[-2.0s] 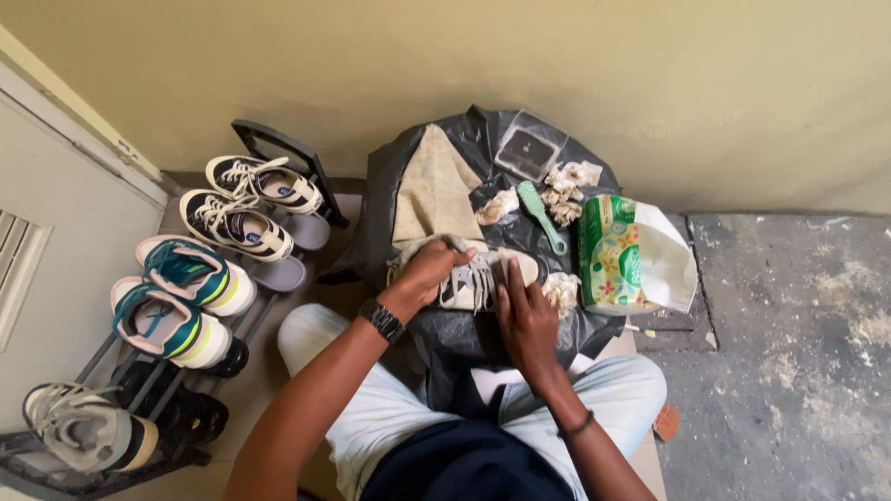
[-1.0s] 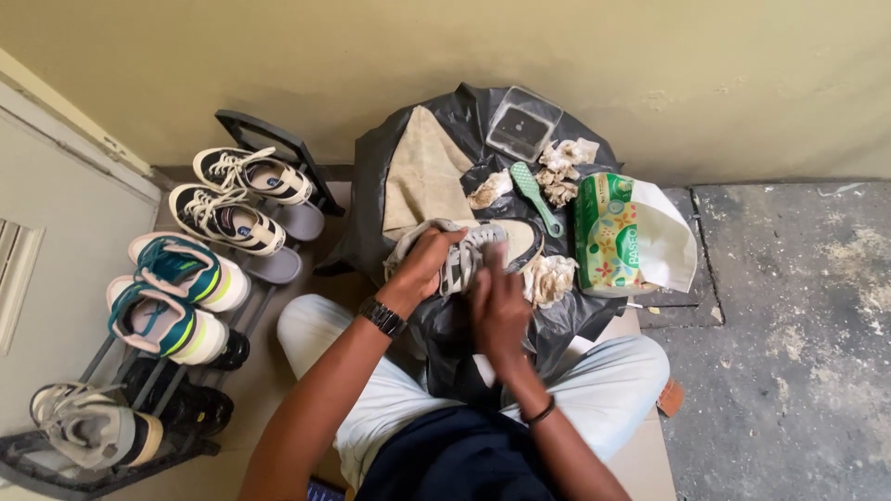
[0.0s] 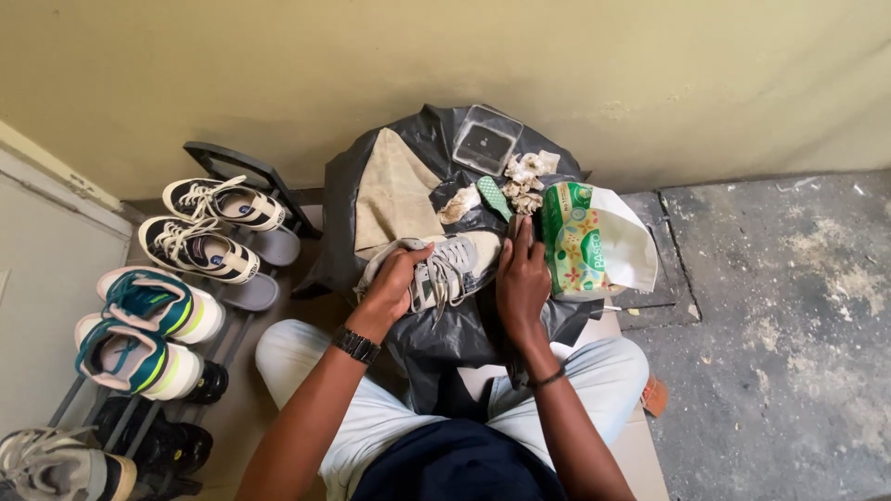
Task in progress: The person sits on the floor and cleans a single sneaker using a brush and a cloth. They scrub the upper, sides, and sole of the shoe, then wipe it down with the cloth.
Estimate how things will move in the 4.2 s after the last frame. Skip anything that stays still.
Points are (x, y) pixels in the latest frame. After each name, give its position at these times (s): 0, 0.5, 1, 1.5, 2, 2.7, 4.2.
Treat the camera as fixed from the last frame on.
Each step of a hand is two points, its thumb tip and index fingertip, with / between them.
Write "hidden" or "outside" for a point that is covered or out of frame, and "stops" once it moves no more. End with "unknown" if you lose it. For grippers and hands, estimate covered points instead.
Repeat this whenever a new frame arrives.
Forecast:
brown wooden shoe brush with dark bristles: (521, 230) (454, 276) (425, 289) (427, 266) (424, 241) (447, 292) (476, 234)
left hand: (424, 246)/(427, 256) (419, 233)/(429, 249) (408, 221)/(419, 231) (390, 220)/(419, 237) (390, 223)/(412, 240) (407, 250)/(421, 249) (425, 289)/(414, 275)
right hand: (508, 242)/(526, 218) (443, 294)/(457, 268) (422, 307)/(432, 276) (426, 282)/(434, 252) (421, 253)/(426, 225) (446, 305)/(455, 273) (482, 241)/(493, 212)

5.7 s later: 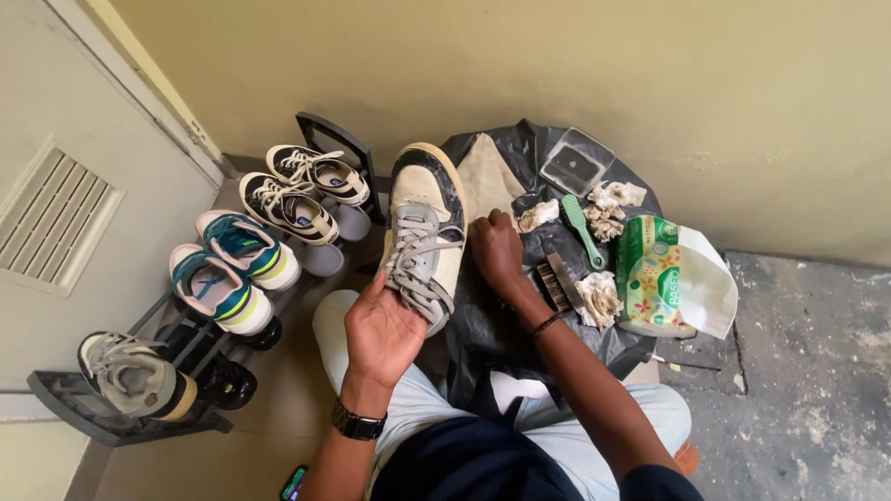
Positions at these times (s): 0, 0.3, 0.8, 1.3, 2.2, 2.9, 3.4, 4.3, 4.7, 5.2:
white, grey and black sneaker with grey laces and cream sole: (423, 234) (421, 233) (453, 198) (484, 185) (512, 191) (464, 233) (470, 252) (515, 311) (455, 202) (484, 132)
beige cleaning cloth: (486, 178) (483, 178) (498, 207) (487, 265) (527, 216) (528, 232) (539, 272) (485, 215) (521, 243) (545, 258)
left hand: (379, 263)/(408, 239) (382, 260)/(399, 236) (415, 221)/(446, 206) (427, 206)/(473, 196) (435, 233)/(495, 228) (479, 294)/(458, 305) (465, 299)/(459, 315) (458, 265)/(430, 274) (434, 191)/(447, 198) (459, 160)/(456, 149)
right hand: (471, 231)/(479, 232) (505, 194)/(505, 193) (535, 191)/(534, 183) (460, 296)/(472, 265) (501, 259)/(473, 246) (474, 245)/(457, 240) (552, 245)/(541, 232) (507, 225)/(482, 222) (538, 241)/(518, 244) (550, 250)/(531, 221)

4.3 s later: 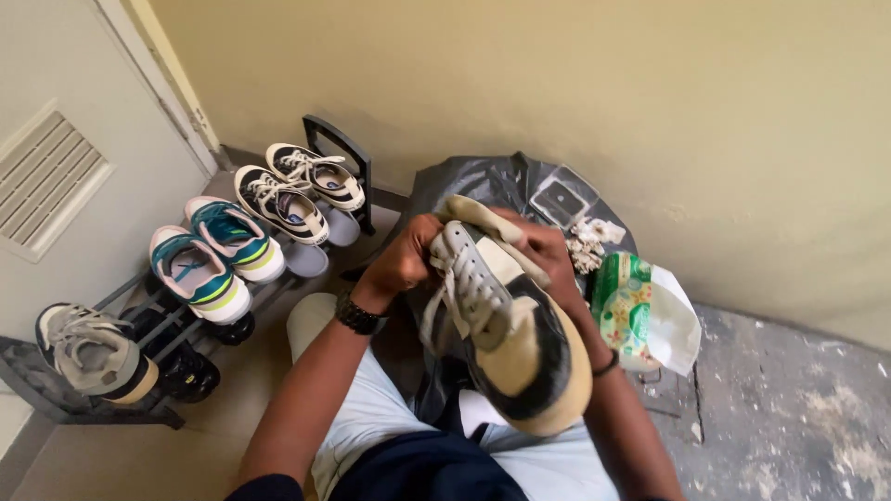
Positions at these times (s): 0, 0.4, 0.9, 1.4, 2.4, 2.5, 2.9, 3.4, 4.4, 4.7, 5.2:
white, grey and black sneaker with grey laces and cream sole: (504, 320) (460, 212) (492, 153) (583, 216) (402, 222) (399, 220) (371, 212) (359, 214) (401, 228) (473, 250) (497, 265)
beige cleaning cloth: (487, 225) (516, 256) (536, 276) (469, 278) (573, 181) (555, 184) (558, 105) (562, 142) (482, 266) (499, 245) (499, 245)
left hand: (455, 270)/(427, 277) (442, 198)/(452, 207) (465, 176)/(464, 166) (545, 263)/(534, 254) (394, 258)/(390, 254) (382, 265)/(379, 254) (362, 250)/(354, 258) (341, 251)/(337, 258) (384, 267)/(386, 250) (437, 247)/(451, 229) (472, 260)/(487, 263)
right hand: (508, 236)/(483, 232) (531, 259)/(511, 261) (539, 272)/(524, 243) (528, 259)/(513, 245) (626, 144)/(608, 145) (602, 151)/(595, 150) (677, 40)/(640, 19) (638, 43)/(613, 41) (472, 403)/(455, 372) (511, 367)/(508, 347) (491, 349)/(527, 319)

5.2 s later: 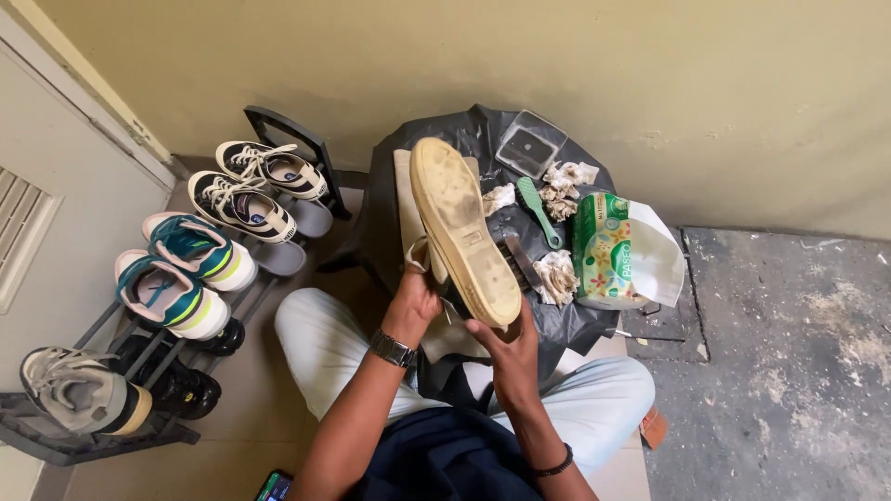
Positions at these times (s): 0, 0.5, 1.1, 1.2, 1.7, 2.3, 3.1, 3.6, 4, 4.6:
white, grey and black sneaker with grey laces and cream sole: (462, 232) (454, 251) (441, 253) (442, 255) (447, 244) (446, 240) (444, 239) (447, 241) (441, 234) (448, 237)
brown wooden shoe brush with dark bristles: (518, 262) (518, 262) (518, 262) (513, 260) (512, 255) (531, 132) (470, 162) (436, 176) (438, 247) (434, 170)
left hand: (438, 231)/(455, 232) (422, 261)/(416, 274) (482, 296)/(414, 247) (482, 299)/(418, 249) (487, 292)/(423, 241) (482, 293)/(422, 250) (482, 289)/(420, 251) (487, 288)/(431, 258) (487, 291)/(426, 258) (487, 285)/(436, 259)
right hand: (467, 321)/(502, 282) (452, 309)/(495, 293) (522, 258)/(544, 244) (515, 256)/(536, 250) (506, 255)/(519, 243) (531, 122)/(550, 129) (483, 161)/(481, 189) (437, 185)/(434, 174) (442, 260)/(430, 237) (436, 178)/(435, 172)

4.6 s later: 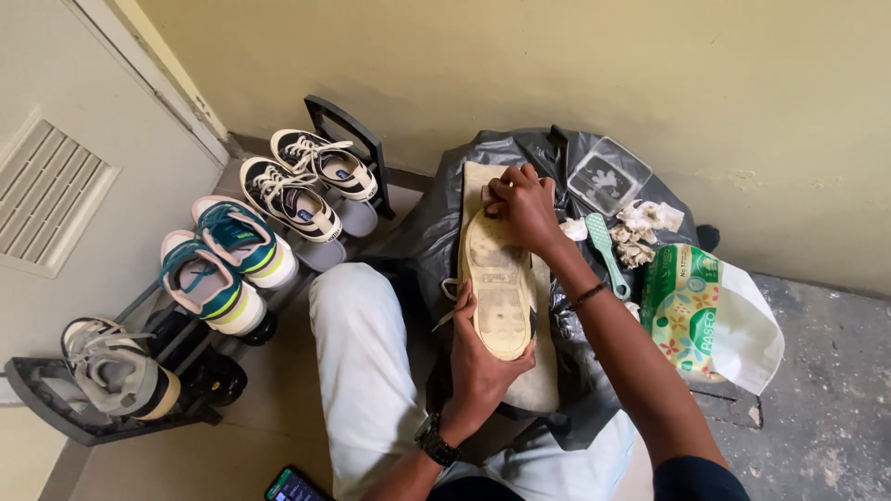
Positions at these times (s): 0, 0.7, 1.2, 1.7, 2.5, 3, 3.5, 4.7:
brown wooden shoe brush with dark bristles: (493, 198) (497, 227) (494, 286) (495, 221) (499, 282) (485, 246) (511, 266) (512, 219)
left hand: (534, 341)/(482, 303) (536, 346)/(472, 295) (535, 344)/(465, 296) (538, 342)/(465, 295) (529, 347)/(467, 296) (535, 344)/(471, 295) (534, 350)/(478, 295) (532, 349)/(484, 294)
right hand: (492, 203)/(492, 196) (495, 239)/(499, 223) (488, 302)/(490, 280) (487, 241)/(494, 223) (492, 312)/(493, 285) (479, 264)/(476, 251) (509, 281)/(506, 257) (501, 237)/(509, 219)

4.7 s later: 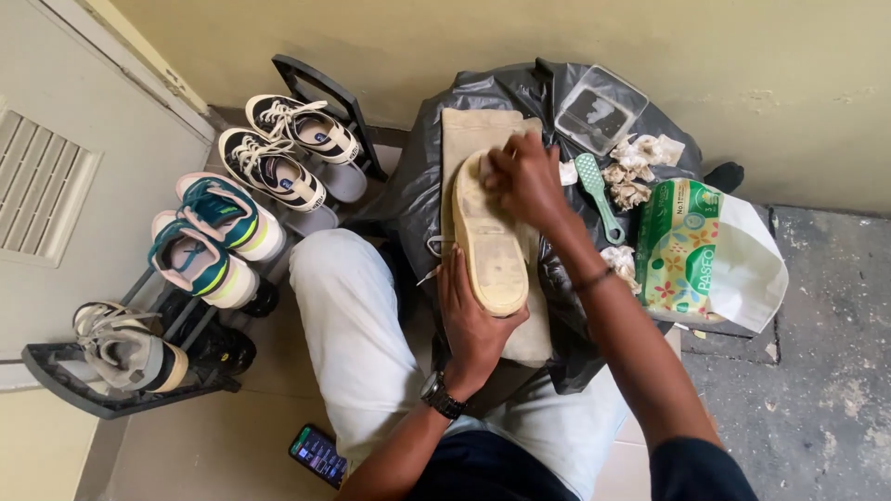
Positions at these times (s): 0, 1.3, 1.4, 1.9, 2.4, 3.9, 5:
white, grey and black sneaker with grey laces and cream sole: (489, 234) (492, 238) (491, 239) (489, 233) (470, 221) (457, 192) (462, 193)
beige cleaning cloth: (523, 250) (523, 250) (523, 250) (523, 250) (523, 250) (501, 205) (491, 123)
brown wooden shoe brush with dark bristles: (491, 168) (475, 153) (464, 179) (493, 335) (579, 212) hidden (572, 214)
left hand: (518, 303)/(460, 251) (520, 307)/(461, 248) (518, 305)/(459, 247) (504, 301)/(457, 258) (492, 277)/(440, 243) (480, 251)/(423, 190) (477, 259)/(431, 198)
right hand: (482, 189)/(489, 169) (467, 172)/(475, 154) (464, 198)/(469, 186) (488, 351)/(478, 315) (574, 208)/(593, 186) (506, 189)/(514, 162) (481, 124)/(495, 122)

